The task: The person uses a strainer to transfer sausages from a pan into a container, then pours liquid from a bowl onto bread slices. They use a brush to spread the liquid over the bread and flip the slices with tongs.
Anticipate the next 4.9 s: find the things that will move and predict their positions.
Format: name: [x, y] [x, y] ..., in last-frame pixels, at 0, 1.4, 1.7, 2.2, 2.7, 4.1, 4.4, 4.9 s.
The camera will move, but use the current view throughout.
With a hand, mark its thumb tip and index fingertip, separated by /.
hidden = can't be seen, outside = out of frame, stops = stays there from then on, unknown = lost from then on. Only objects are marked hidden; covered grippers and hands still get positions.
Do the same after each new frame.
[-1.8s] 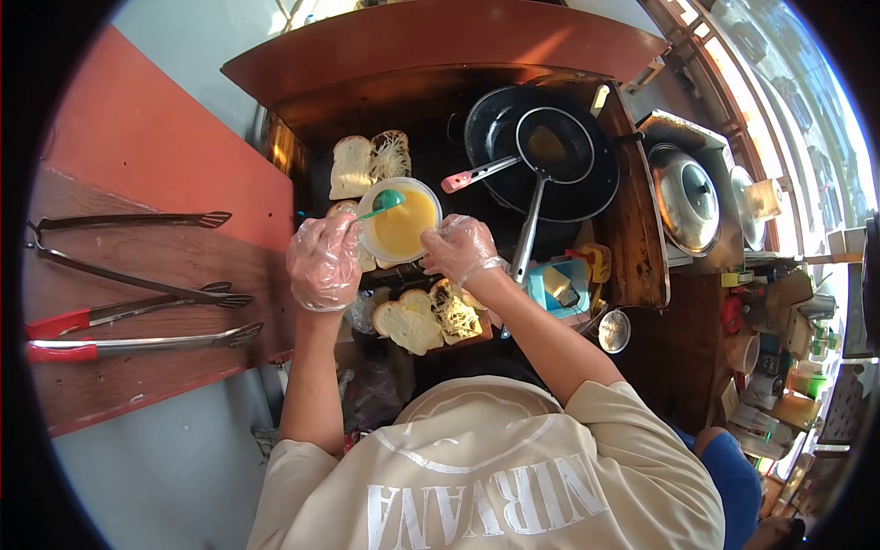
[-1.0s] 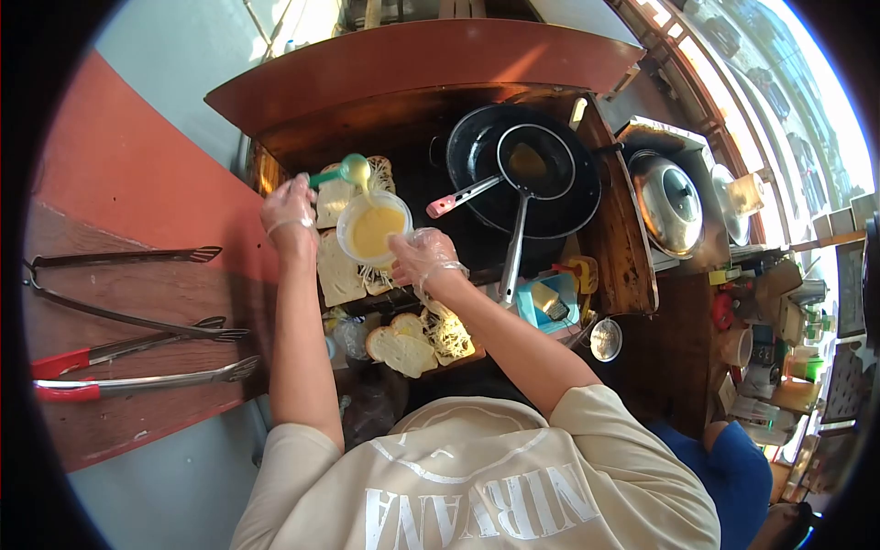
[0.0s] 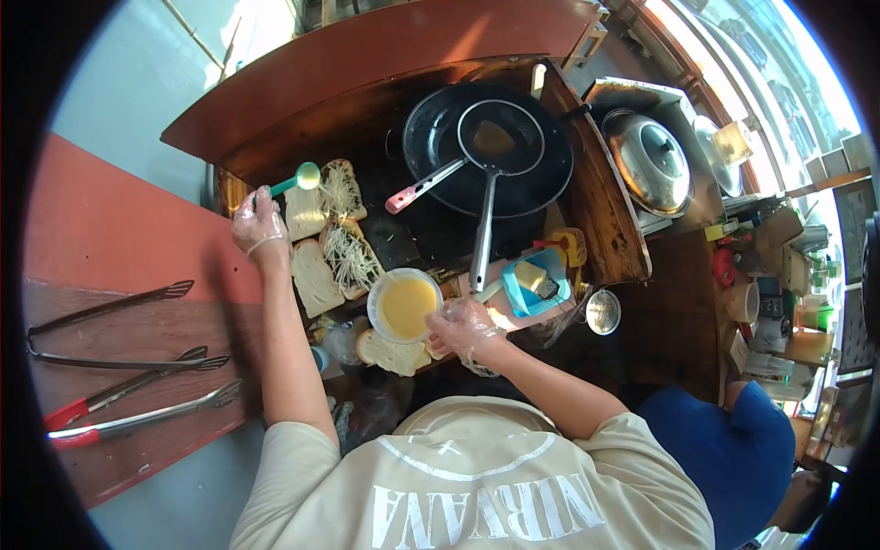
round clear plastic bowl: [406, 304] [416, 316] [390, 288] [377, 291] [420, 324] [427, 328] [426, 328] [457, 341]
green plastic spoon: [297, 180] [296, 193] [385, 300] [317, 261] [331, 276] [337, 294] [429, 338] [435, 338]
left hand: [262, 186]/[265, 189] [274, 209]/[272, 203] [371, 301]/[368, 297] [280, 270]/[284, 273] [299, 286]/[295, 282] [326, 312]/[320, 307] [421, 341]/[417, 336] [400, 350]/[404, 349]
right hand: [427, 317]/[435, 333] [435, 330]/[440, 340] [411, 310]/[423, 316] [395, 299]/[404, 310] [441, 333]/[445, 341] [444, 338]/[449, 342] [447, 346]/[456, 346] [475, 349]/[480, 351]

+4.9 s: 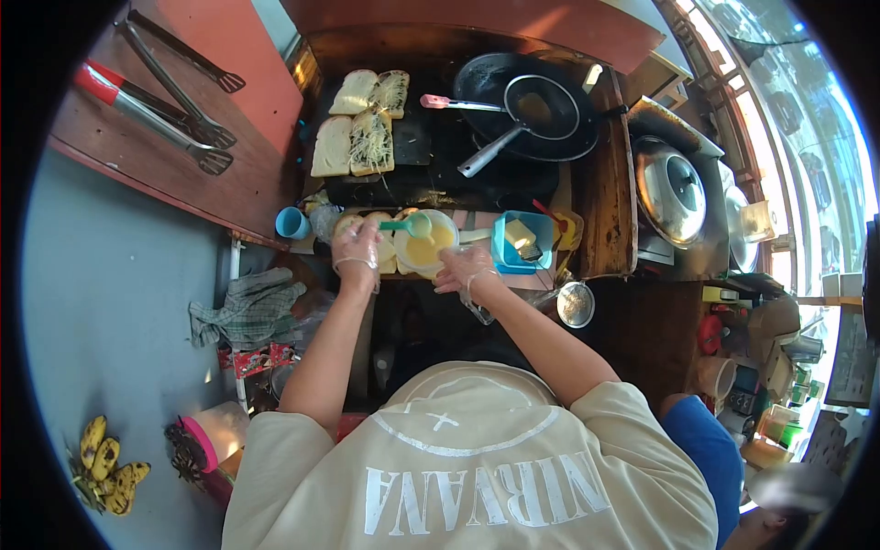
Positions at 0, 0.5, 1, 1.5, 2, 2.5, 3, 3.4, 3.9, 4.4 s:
round clear plastic bowl: [426, 241] [452, 286] [468, 299] [477, 299] [480, 302] [473, 297] [447, 262] [419, 242] [413, 255] [433, 255]
green plastic spoon: [408, 225] [399, 238] [399, 213] [414, 218] [413, 243] [410, 235] [445, 263] [422, 268] stops
red-handled metal tongs: [149, 114] [149, 114] [149, 114] [149, 114] [149, 114] [149, 114] [149, 114] [158, 114] [144, 134] [301, 154]
left hand: [373, 219]/[377, 222] [372, 234]/[365, 235] [378, 220]/[371, 218] [396, 232]/[393, 222] [397, 259]/[396, 251] [394, 255]/[395, 248] [428, 270]/[423, 243] [133, 124]/[139, 88] unknown
right hand: [439, 253]/[443, 264] [464, 296]/[466, 307] [481, 310]/[481, 319] [490, 311]/[489, 320] [494, 313]/[491, 323] [486, 307]/[485, 317] [462, 274]/[460, 283] [442, 253]/[441, 261] [433, 263]/[434, 272] [451, 268]/[451, 278]

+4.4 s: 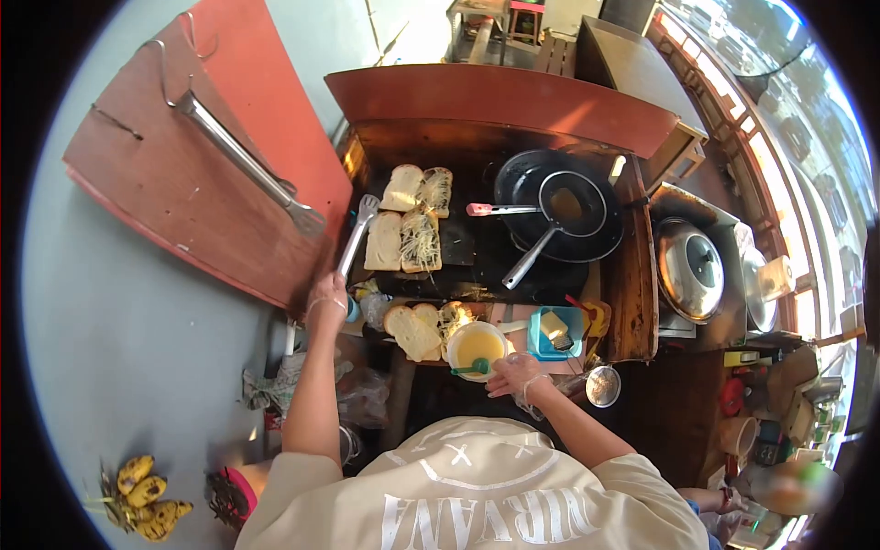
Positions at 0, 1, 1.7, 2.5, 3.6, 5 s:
round clear plastic bowl: [477, 351] [490, 345] [502, 358] [522, 378] [532, 384] [515, 313]
red-handled metal tongs: [353, 245] [358, 223] [361, 253] [367, 304] [393, 329] [455, 370]
left hand: [339, 274]/[335, 273] [348, 245]/[344, 259] [364, 303]/[360, 311] [380, 346]/[389, 355] [414, 392]/[400, 382] [436, 417]/[424, 408]
right hand: [493, 363]/[493, 370] [505, 359]/[502, 366] [519, 372]/[517, 378] [542, 391]/[538, 396] [551, 399]/[546, 404] [503, 353]/[501, 358]

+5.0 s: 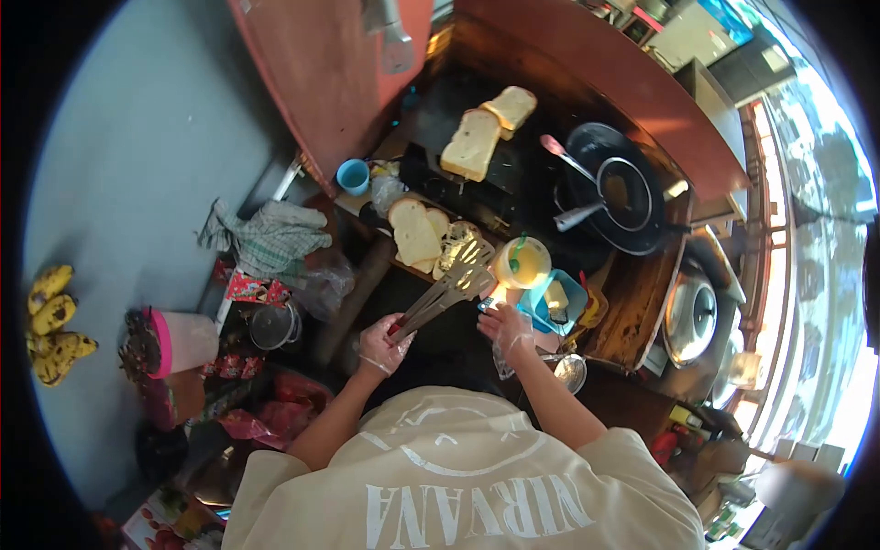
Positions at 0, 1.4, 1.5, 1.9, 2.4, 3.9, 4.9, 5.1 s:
red-handled metal tongs: [440, 293] [377, 340] [378, 339] [379, 328] [375, 290] [442, 102] [438, 140] [432, 144]
left hand: [410, 332]/[401, 317] [399, 367]/[397, 364] [398, 367]/[396, 364] [394, 364]/[392, 362] [369, 335]/[366, 338] [409, 113]/[387, 132] [396, 168]/[387, 175] [392, 172]/[386, 182]
right hand: [503, 296]/[495, 300] [427, 202]/[433, 194] [427, 200]/[435, 193] [426, 206]/[433, 192] [468, 302]/[476, 296] [492, 282]/[490, 292] [487, 161]/[493, 156] [487, 162]/[493, 156]

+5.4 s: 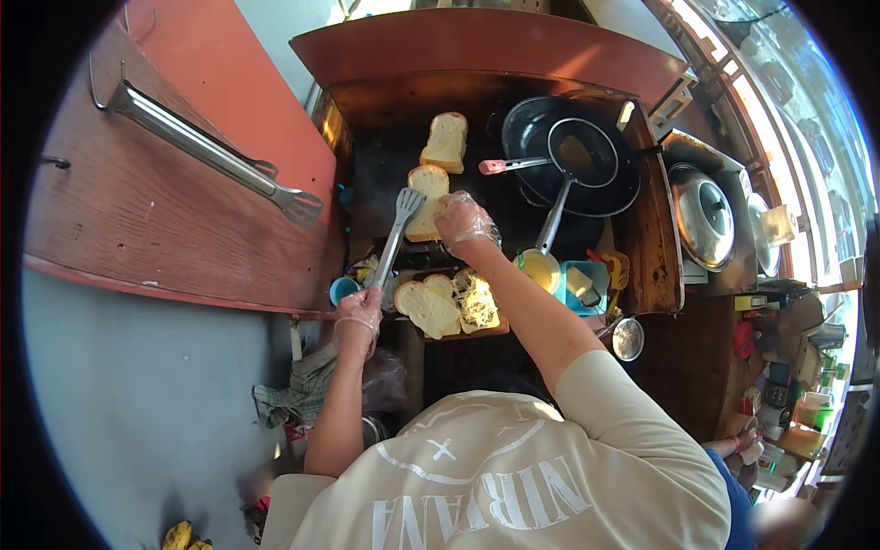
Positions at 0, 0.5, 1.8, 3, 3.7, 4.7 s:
red-handled metal tongs: [393, 239] [388, 242] [371, 244] [270, 208] [175, 218] [175, 218]
pink margarine tub: [615, 269] [615, 269] [615, 269] [615, 269] [615, 269] [597, 264]
plain white bread slice: [426, 201] [426, 201] [392, 195] [390, 160] stops
left hand: [376, 289]/[377, 295] [368, 292]/[375, 312] [354, 282]/[355, 305] [114, 237]/[112, 189] [171, 239]/[186, 183] [621, 269]/[616, 265]
right hand: [443, 219]/[445, 205] [425, 200]/[425, 195] [489, 240]/[493, 243] [524, 326]/[520, 330] [616, 342]/[612, 346] [589, 279]/[587, 280]

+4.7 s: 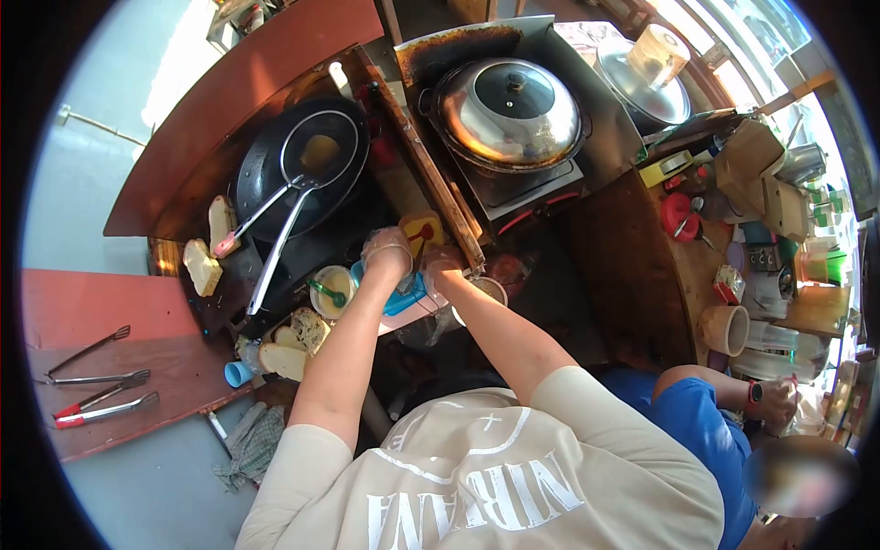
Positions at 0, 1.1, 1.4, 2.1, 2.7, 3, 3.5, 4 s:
pink margarine tub: [422, 232] [415, 233] [402, 246] [277, 363] [216, 318] [206, 293] [217, 311] [227, 320]
red basting brush: [422, 235] [422, 235] [422, 235] [289, 357] [242, 322] [213, 290] [197, 279] [190, 264]
left hand: [403, 244]/[400, 241] [354, 249]/[348, 252] [341, 261]/[340, 267] [275, 411]/[269, 403] [211, 357]/[215, 353] [189, 328]/[193, 326] [178, 313]/[179, 308] [177, 300]/[177, 295]
right hand: [420, 254]/[421, 255] [430, 249]/[426, 259] [423, 262]/[420, 274] [292, 357]/[302, 369] [224, 320]/[231, 327] [214, 298]/[217, 306] [230, 313]/[234, 323] [242, 322]/[245, 333]

